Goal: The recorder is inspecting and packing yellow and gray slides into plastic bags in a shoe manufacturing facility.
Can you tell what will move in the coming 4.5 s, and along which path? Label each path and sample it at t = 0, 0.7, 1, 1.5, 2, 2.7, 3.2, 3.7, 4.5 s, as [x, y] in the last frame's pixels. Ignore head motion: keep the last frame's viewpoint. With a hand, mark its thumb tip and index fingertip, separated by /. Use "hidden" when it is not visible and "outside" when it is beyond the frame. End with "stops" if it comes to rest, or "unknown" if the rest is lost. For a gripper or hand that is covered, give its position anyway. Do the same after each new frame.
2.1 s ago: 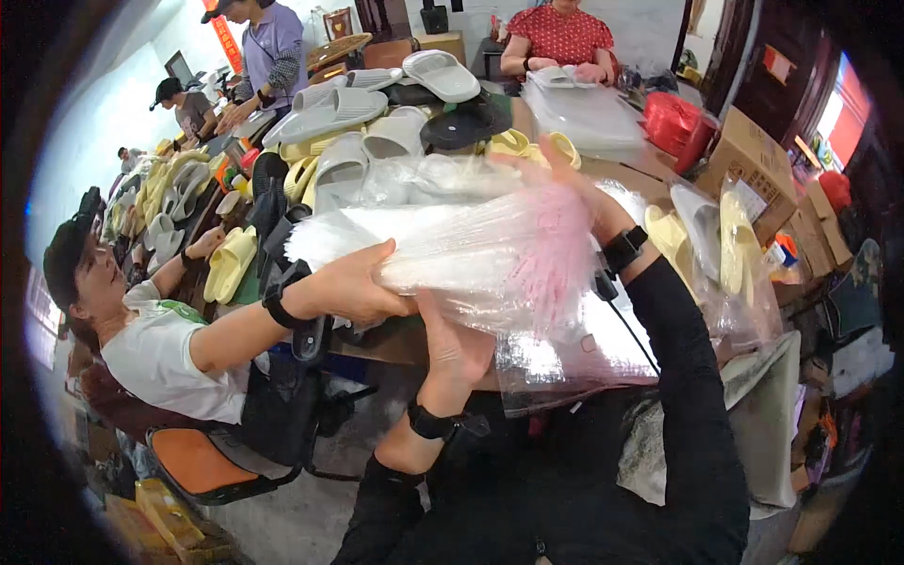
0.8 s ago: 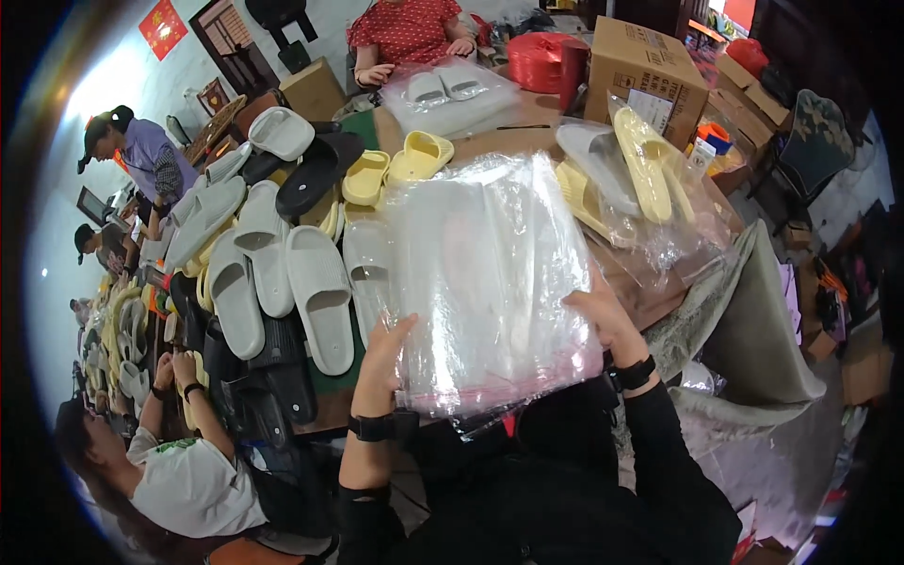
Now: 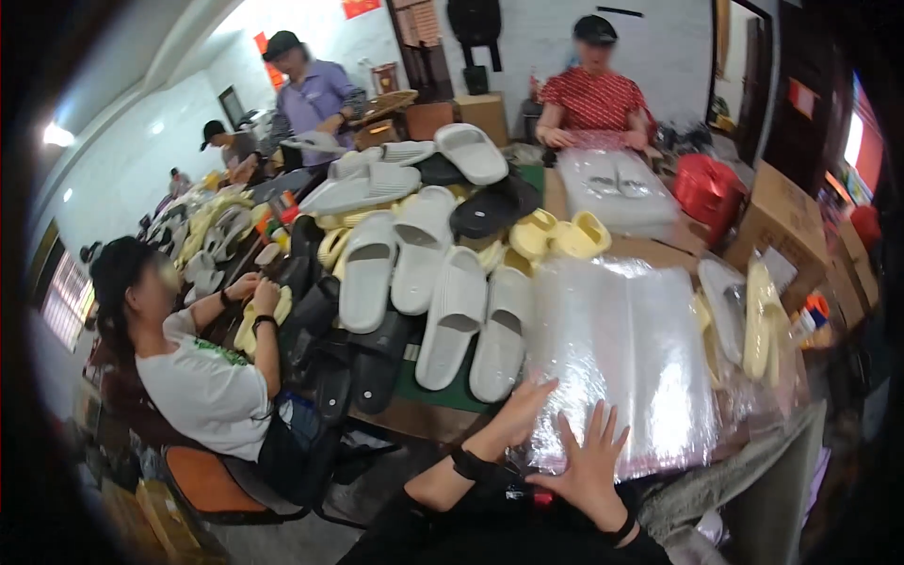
pair of yellow slides: hidden hidden hidden hidden hidden [379, 192] [379, 192] [379, 192] [404, 190]
left hand: [552, 382]/[549, 374] [568, 399]/[555, 373] [554, 377]/[551, 371] [558, 391]/[548, 371] [574, 390]/[564, 355] [569, 379]/[572, 375] [438, 295]/[417, 272] [391, 225]/[345, 220] [381, 215]/[368, 216]
right hand: [532, 480]/[565, 416] [663, 429]/[660, 410] [705, 442]/[703, 429] [651, 430]/[665, 417] [653, 438]/[672, 423] [576, 426]/[588, 389] [561, 427]/[575, 393] [557, 429]/[571, 400] [552, 432]/[566, 402]

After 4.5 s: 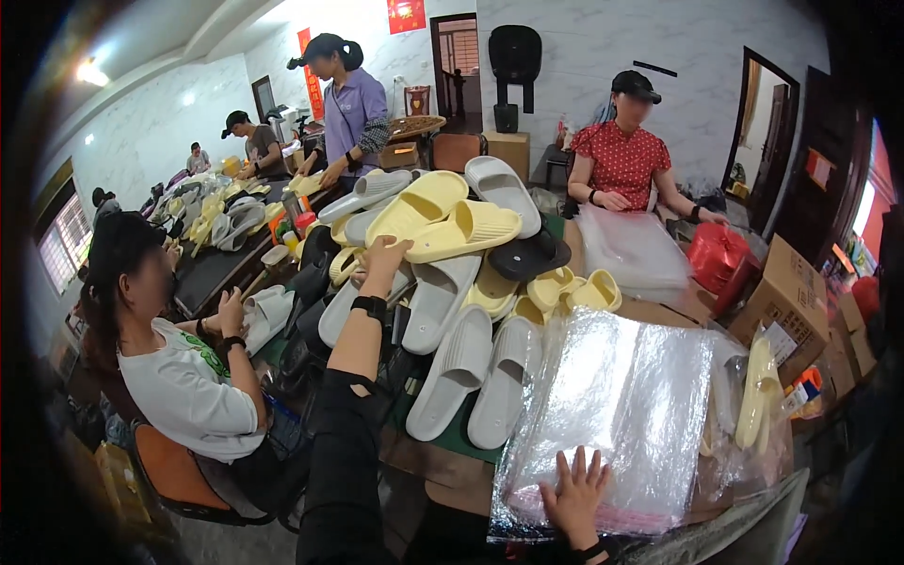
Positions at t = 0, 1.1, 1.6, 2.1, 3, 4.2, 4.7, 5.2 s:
pair of yellow slides: [441, 222] [459, 217] [665, 387] [659, 413] [657, 413] [620, 518] [571, 562] [651, 515]
left hand: [409, 240]/[395, 238] [379, 244]/[380, 233] [563, 432]/[573, 431] [597, 482]/[606, 467] [553, 494]/[564, 488] [561, 508]/[584, 476] [565, 472]/[583, 446] [566, 444]/[575, 425]
right hand: [545, 484]/[563, 456] [538, 482]/[557, 454] [539, 487]/[553, 463] [622, 475]/[653, 454] [630, 469]/[644, 438] [643, 550]/[626, 535] outside/[571, 563] [615, 532]/[621, 527]

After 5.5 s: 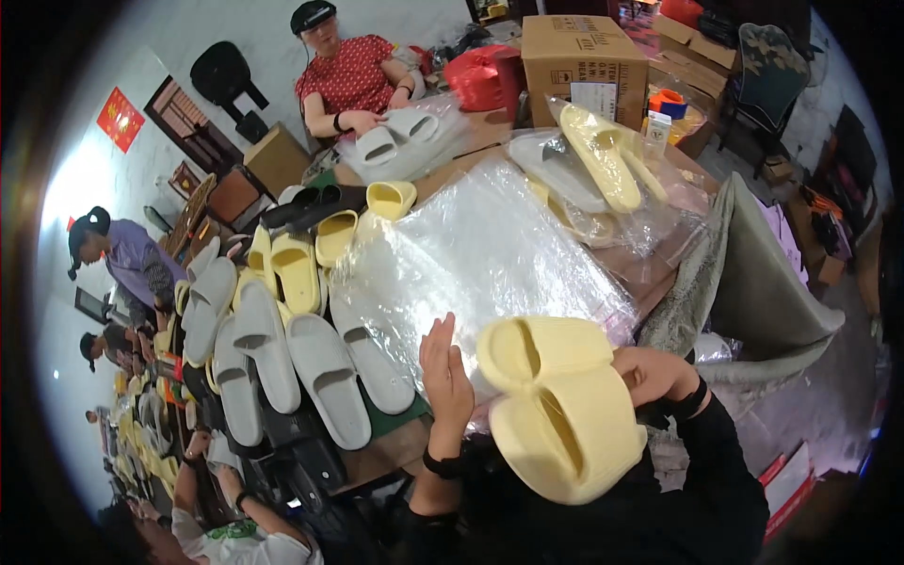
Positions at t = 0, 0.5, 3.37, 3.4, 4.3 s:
pair of yellow slides: [558, 403] [559, 457] [493, 252] [493, 253] [484, 272]
left hand: [455, 347]/[450, 319] [432, 353]/[445, 317] [498, 384]/[484, 337] [499, 386]/[489, 337] [503, 376]/[483, 356]
right hand: [616, 413]/[588, 400] [623, 446]/[590, 446] [516, 309]/[508, 275] [516, 310]/[507, 276] [518, 353]/[527, 297]

